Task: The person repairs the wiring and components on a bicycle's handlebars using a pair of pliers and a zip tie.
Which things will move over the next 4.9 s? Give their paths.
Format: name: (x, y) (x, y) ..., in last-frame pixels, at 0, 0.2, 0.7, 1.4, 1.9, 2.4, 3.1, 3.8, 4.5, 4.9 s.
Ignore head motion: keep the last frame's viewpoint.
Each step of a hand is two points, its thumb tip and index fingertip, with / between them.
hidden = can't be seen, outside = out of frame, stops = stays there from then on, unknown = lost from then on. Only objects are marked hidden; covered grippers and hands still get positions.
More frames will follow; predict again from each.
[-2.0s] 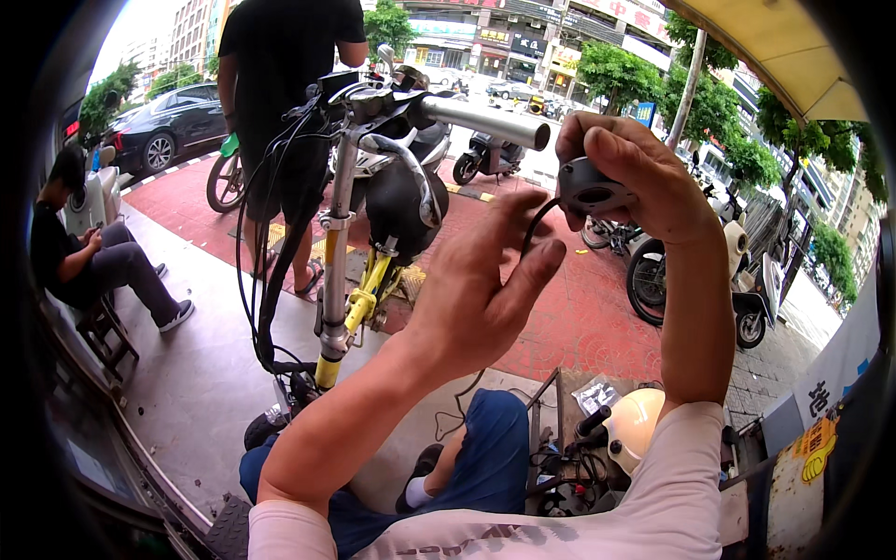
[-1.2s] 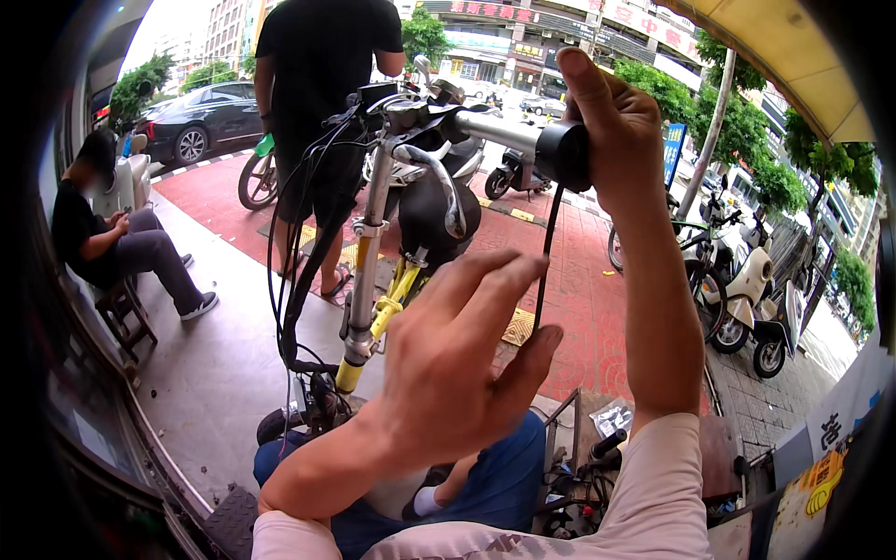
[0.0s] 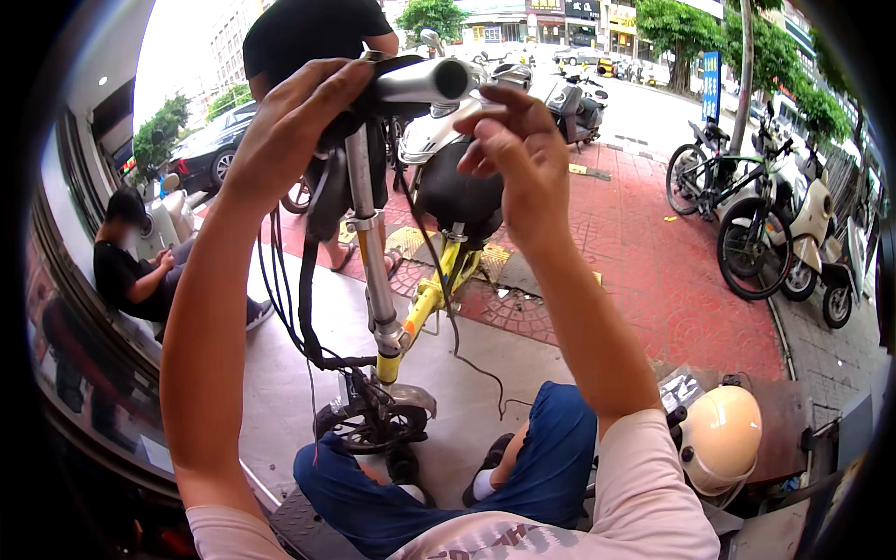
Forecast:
yellow folding bicycle: (417, 311) (440, 301) (441, 297) (410, 312) (423, 319) (423, 306) (435, 299) stops
left hand: (354, 66)/(361, 71) (317, 82)/(338, 88) (312, 112)/(322, 85) (324, 95)/(367, 80) (341, 141)/(362, 85) (346, 188)/(376, 127) (273, 262)/(315, 207) outside unknown
right hand: (488, 123)/(484, 96) (494, 218)/(490, 200) (462, 265)/(461, 256) (636, 118)/(573, 73) (493, 50)/(484, 57) (574, 215)/(574, 271) unknown

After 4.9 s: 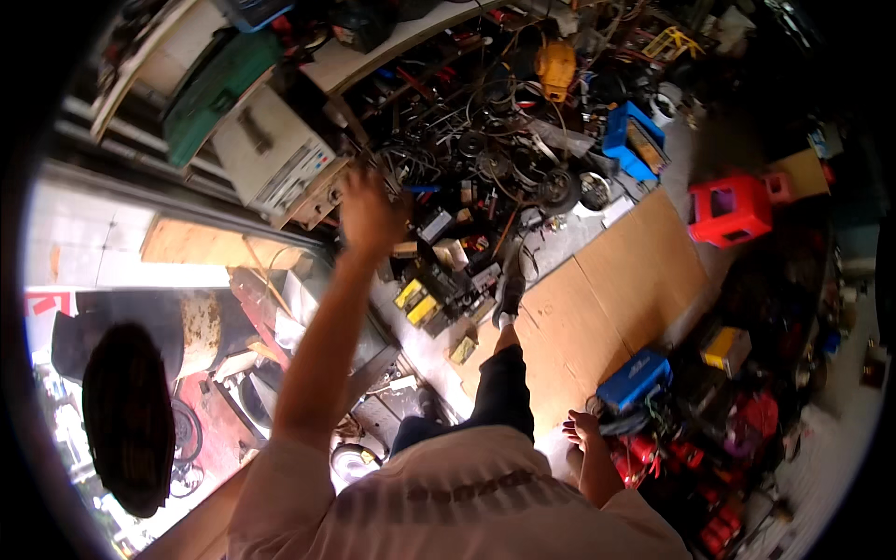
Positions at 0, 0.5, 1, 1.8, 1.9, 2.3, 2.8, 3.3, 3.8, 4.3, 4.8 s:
yellow folding bicycle: (356, 552) (356, 552) (356, 552) (356, 552) (356, 552) (356, 552) (356, 552) (356, 552) outside outside outside
small silver hex key: hidden hidden hidden (424, 442) (399, 505) outside outside outside outside outside outside
left hand: (396, 193)/(372, 167) (335, 93)/(316, 67) (339, 92)/(323, 68) (422, 452)/(431, 446) (409, 508)/(418, 504) outside outside outside outside outside outside
right hand: (568, 407)/(567, 415) (458, 104)/(454, 109) (441, 96)/(439, 101) (438, 442)/(440, 439) (416, 500)/(415, 494) outside outside outside outside stops

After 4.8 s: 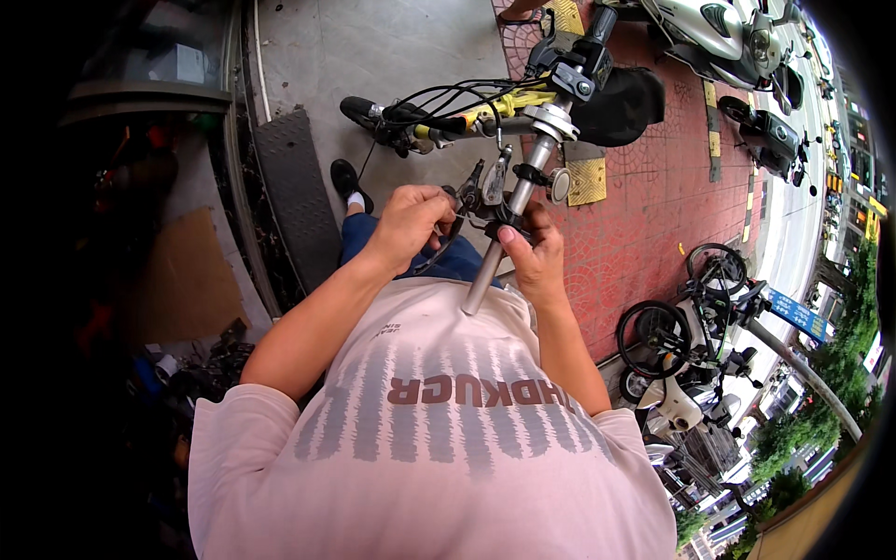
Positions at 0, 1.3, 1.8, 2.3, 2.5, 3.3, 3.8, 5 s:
black handlebar control unit with cable: (507, 231) (508, 229) (502, 225) (494, 222) (484, 224) (473, 217) (475, 218) (489, 224)
small silver hex key: (463, 216) (470, 218) (468, 211) (460, 215) (443, 213) (428, 207) (435, 209) (453, 210)
left hand: (446, 209)/(455, 216) (454, 210)/(452, 210) (455, 205)/(454, 200) (440, 207)/(439, 207) (422, 201)/(427, 201) (418, 203)/(417, 203) (424, 201)/(428, 186) (435, 186)/(431, 218)
right hand: (499, 230)/(507, 204) (497, 231)/(503, 204) (495, 230)/(500, 210) (481, 229)/(487, 210) (477, 232)/(483, 205) (469, 228)/(481, 208) (474, 230)/(481, 204) (478, 234)/(489, 207)

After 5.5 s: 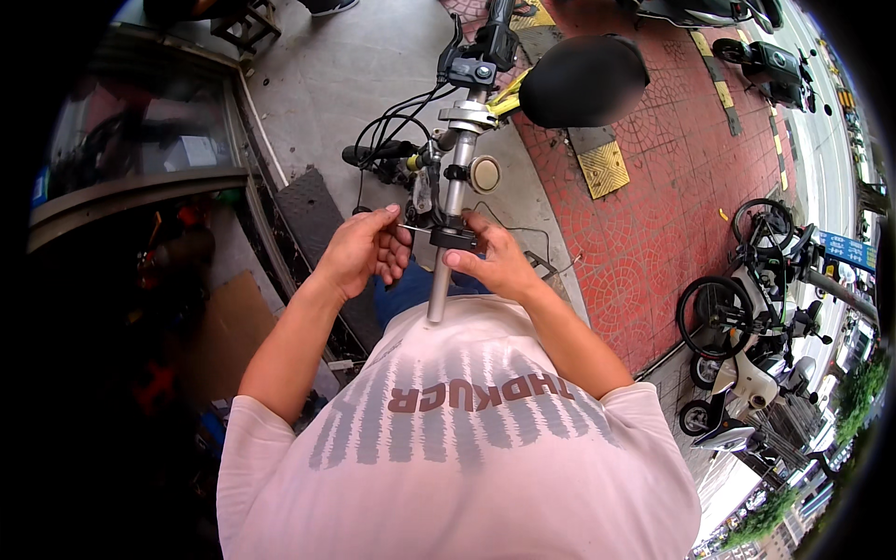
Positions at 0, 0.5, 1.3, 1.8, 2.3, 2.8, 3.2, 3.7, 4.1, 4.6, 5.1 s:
black handlebar control unit with cable: (452, 239) (451, 242) (468, 248) (475, 245) (477, 246) (476, 245) (480, 250) (474, 248) (473, 251) stops
small silver hex key: (414, 228) (411, 230) (426, 239) (429, 239) (432, 242) (430, 236) (430, 239) (434, 241) (430, 236) stops
left hand: (394, 204)/(401, 238) (389, 207)/(396, 240) (405, 225)/(410, 251) (419, 243)/(416, 259) (409, 251)/(406, 243) (409, 244)/(406, 232) (410, 242)/(405, 235) (419, 234)/(415, 242) (415, 235)/(410, 228) (410, 241)/(401, 236) (409, 235)/(396, 224)
right hand: (446, 257)/(448, 225) (436, 249)/(448, 245) (447, 256)/(475, 218) (455, 258)/(473, 215) (455, 263)/(479, 219) (454, 262)/(473, 216) (456, 267)/(480, 224) (450, 269)/(472, 222) (450, 270)/(468, 220) (446, 270)/(470, 221) (482, 259)/(480, 221)

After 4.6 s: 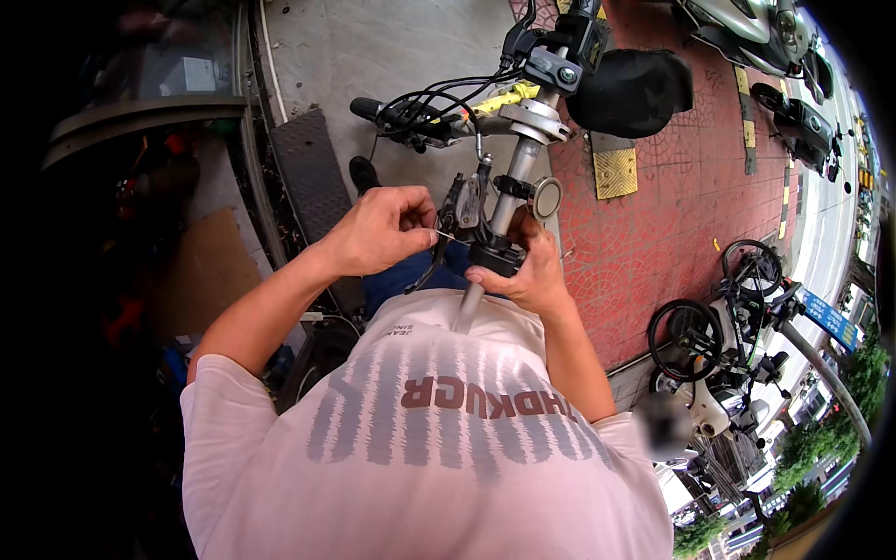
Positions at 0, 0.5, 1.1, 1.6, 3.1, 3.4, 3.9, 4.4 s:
black handlebar control unit with cable: (494, 259) (493, 260) (495, 260) (493, 258) (496, 256) (501, 252) (521, 225) (526, 213)
left hand: (430, 239)/(421, 229) (432, 234)/(419, 217) (431, 239)/(418, 225) (427, 225)/(419, 236) (429, 237)/(429, 226) (432, 236)/(433, 225) (456, 221)/(453, 212) (463, 205)/(454, 189)
right hand: (464, 278)/(497, 225) (505, 274)/(514, 237) (501, 267)/(497, 238) (500, 263)/(499, 236) (505, 266)/(506, 230) (512, 259)/(510, 228) (524, 237)/(531, 203) (526, 227)/(530, 187)

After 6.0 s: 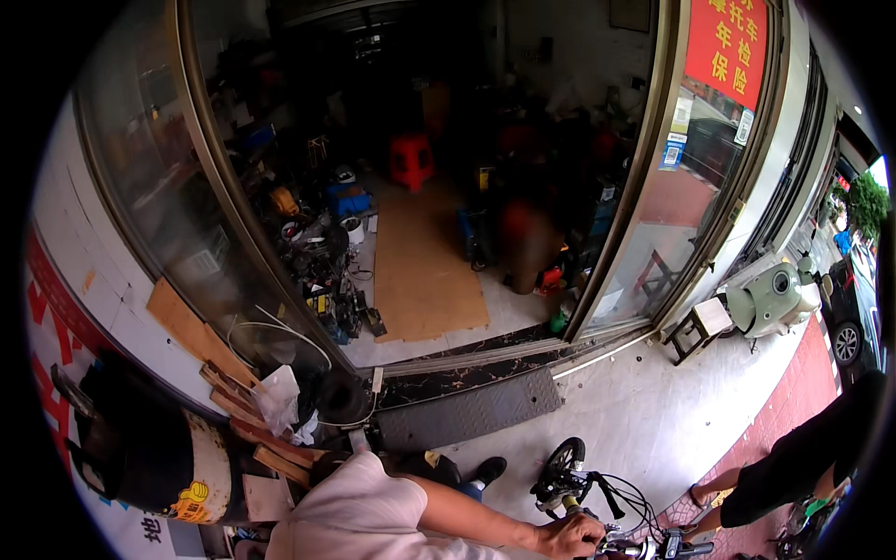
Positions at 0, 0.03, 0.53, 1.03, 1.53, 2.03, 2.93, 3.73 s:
yellow folding bicycle: (602, 521) (602, 521) (600, 527) (606, 525) (602, 518) (601, 506) (599, 498) (610, 510)
left hand: (592, 553)/(592, 550) (592, 552)/(591, 551) (575, 556)/(582, 542) (565, 551)/(581, 532) (563, 558)/(585, 536) (563, 558)/(587, 533) (564, 557)/(587, 535) (565, 544)/(562, 556)
right hand: (605, 559)/(608, 553) (606, 559)/(609, 553) outside (611, 539)/(614, 533) (605, 538)/(609, 534) (604, 540)/(607, 535) (608, 540)/(611, 535) (573, 559)/(578, 540)

